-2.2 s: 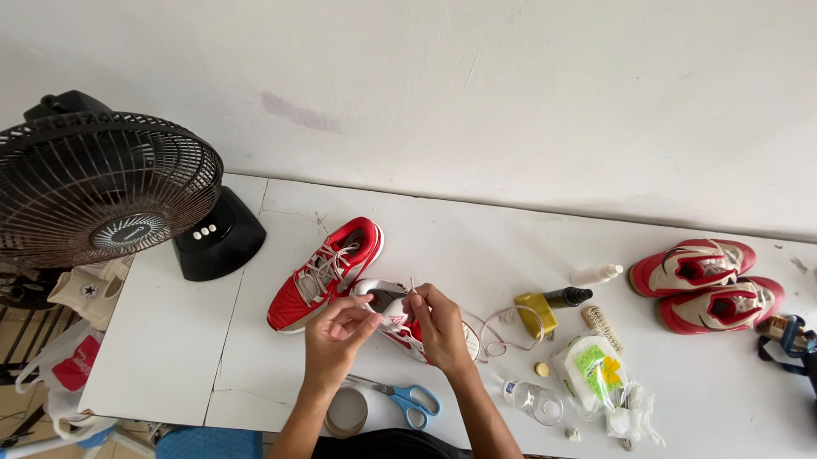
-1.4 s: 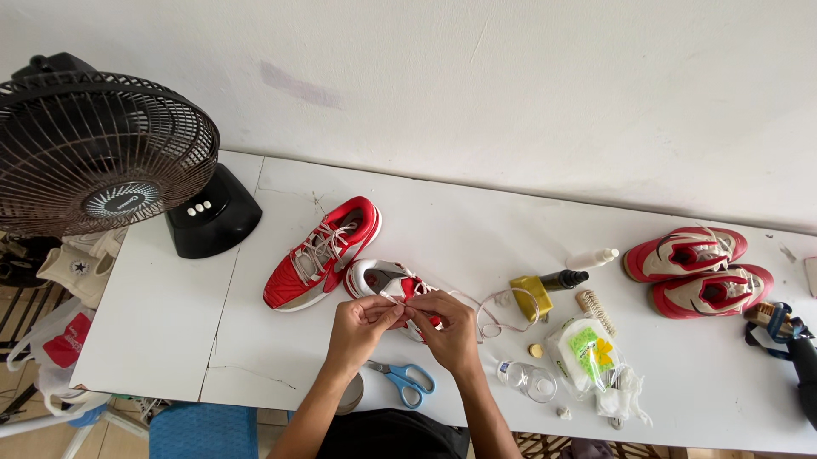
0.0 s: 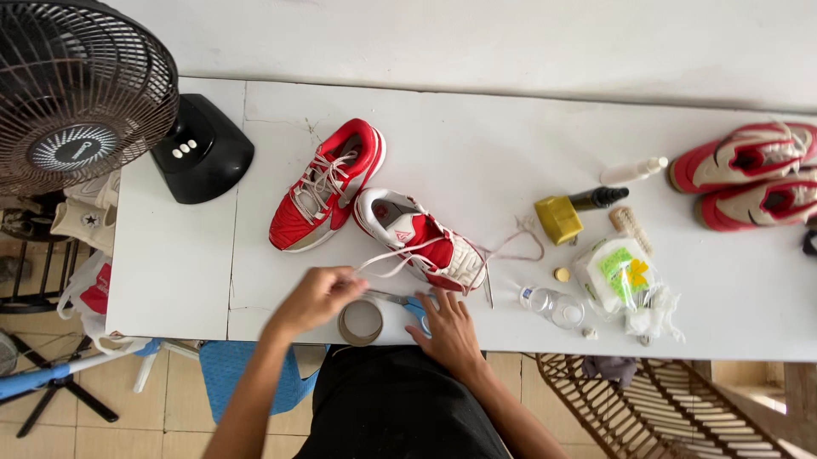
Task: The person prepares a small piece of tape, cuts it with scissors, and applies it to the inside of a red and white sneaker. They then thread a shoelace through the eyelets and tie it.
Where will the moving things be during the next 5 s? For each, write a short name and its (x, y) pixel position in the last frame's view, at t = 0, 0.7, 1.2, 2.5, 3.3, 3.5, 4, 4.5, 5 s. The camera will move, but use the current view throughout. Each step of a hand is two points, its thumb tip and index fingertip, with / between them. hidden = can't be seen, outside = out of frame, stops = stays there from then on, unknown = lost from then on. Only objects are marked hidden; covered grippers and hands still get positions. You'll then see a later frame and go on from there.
red and white sneaker with white toe: (419, 240) (419, 240) (419, 240) (400, 261) (386, 265) stops
pale pink shoelace: (411, 254) (397, 267) (387, 285) (431, 302) (409, 301) (396, 281) (405, 304) (409, 305) (411, 298)
blue-handled scissors: (408, 305) (318, 283) (282, 290) stops
left hand: (364, 288)/(359, 303) (342, 316)/(336, 300) (370, 320)/(356, 338) (397, 317)/(379, 254) (389, 341)/(351, 280) (390, 345)/(355, 282) (400, 346)/(355, 282) (392, 331)/(373, 322) (404, 334)/(383, 270)
right hand: (406, 326)/(416, 295) (326, 308)/(336, 276) (374, 343)/(377, 332) (396, 282)/(404, 318) (378, 259)/(372, 289) (401, 215)/(402, 257) (446, 284)/(423, 276) (387, 320)/(413, 294) (405, 299)/(411, 301)

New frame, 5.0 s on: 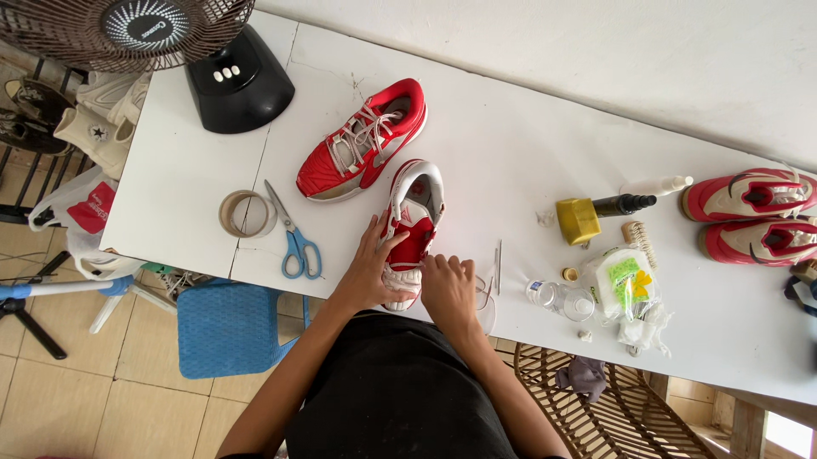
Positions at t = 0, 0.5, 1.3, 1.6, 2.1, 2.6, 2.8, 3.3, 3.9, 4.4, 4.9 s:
left hand: (417, 300)/(409, 234) (415, 300)/(407, 235) (393, 273)/(392, 275) (397, 282)/(393, 276) (394, 282)/(390, 279) (399, 281)/(397, 282) (396, 290)/(393, 283) (402, 281)/(400, 284) (404, 281)/(397, 280) (388, 276)/(389, 273) (384, 288)/(372, 284)
right hand: (422, 268)/(427, 271) (418, 241)/(411, 249) (417, 266)/(413, 270) (415, 292)/(414, 288) (416, 276)/(408, 276) (427, 275)/(427, 273) (423, 273)/(427, 272) (425, 271)/(423, 270) (407, 281)/(411, 280) (394, 279)/(398, 282) (388, 281)/(397, 289)

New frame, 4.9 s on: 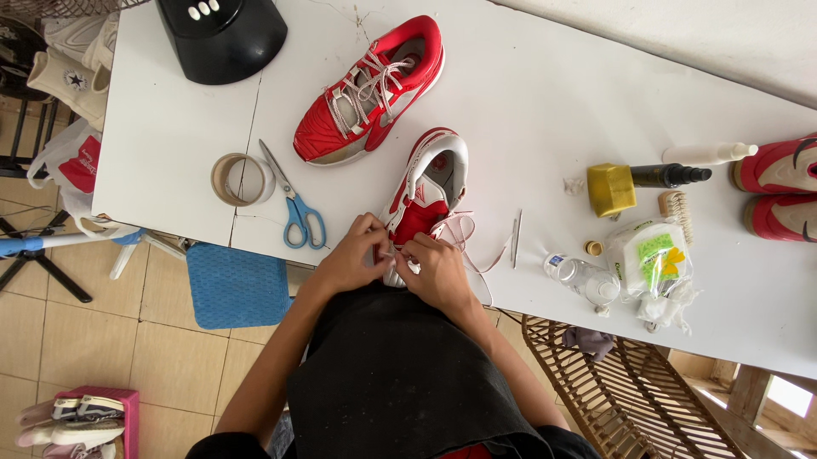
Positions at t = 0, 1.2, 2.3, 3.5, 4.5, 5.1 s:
pale pink shoelace: (452, 232) (458, 228) (461, 229) (469, 230) stops
right hand: (396, 255)/(407, 264) (407, 239)/(415, 240) (410, 241)/(409, 230) (406, 244)/(402, 241) (401, 246)/(404, 243) (403, 239)/(399, 236)

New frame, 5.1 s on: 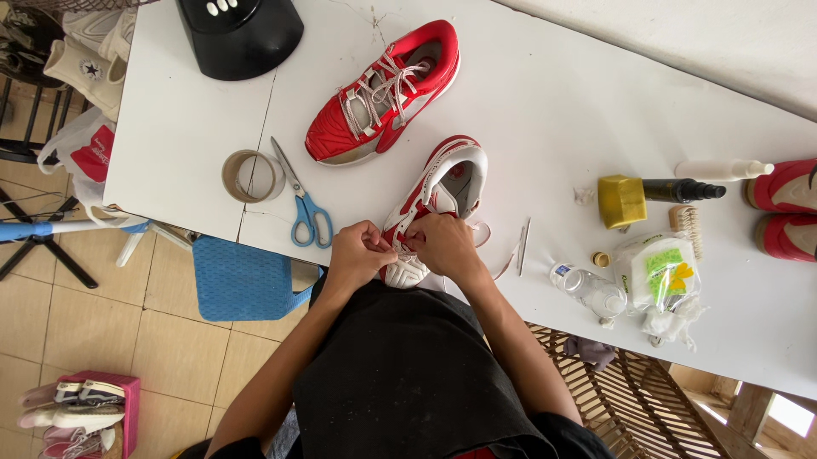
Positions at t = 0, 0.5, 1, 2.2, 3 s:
pale pink shoelace: (477, 236) (477, 236) (477, 235) (474, 234) (459, 321)
left hand: (396, 257)/(378, 250) (397, 256)/(380, 250) (394, 255)/(384, 247) (407, 260)/(414, 236) (431, 339)/(445, 345)
right hand: (411, 244)/(406, 240) (412, 250)/(411, 248) (424, 232)/(421, 231) (421, 257)/(433, 262) (477, 223)/(504, 199)

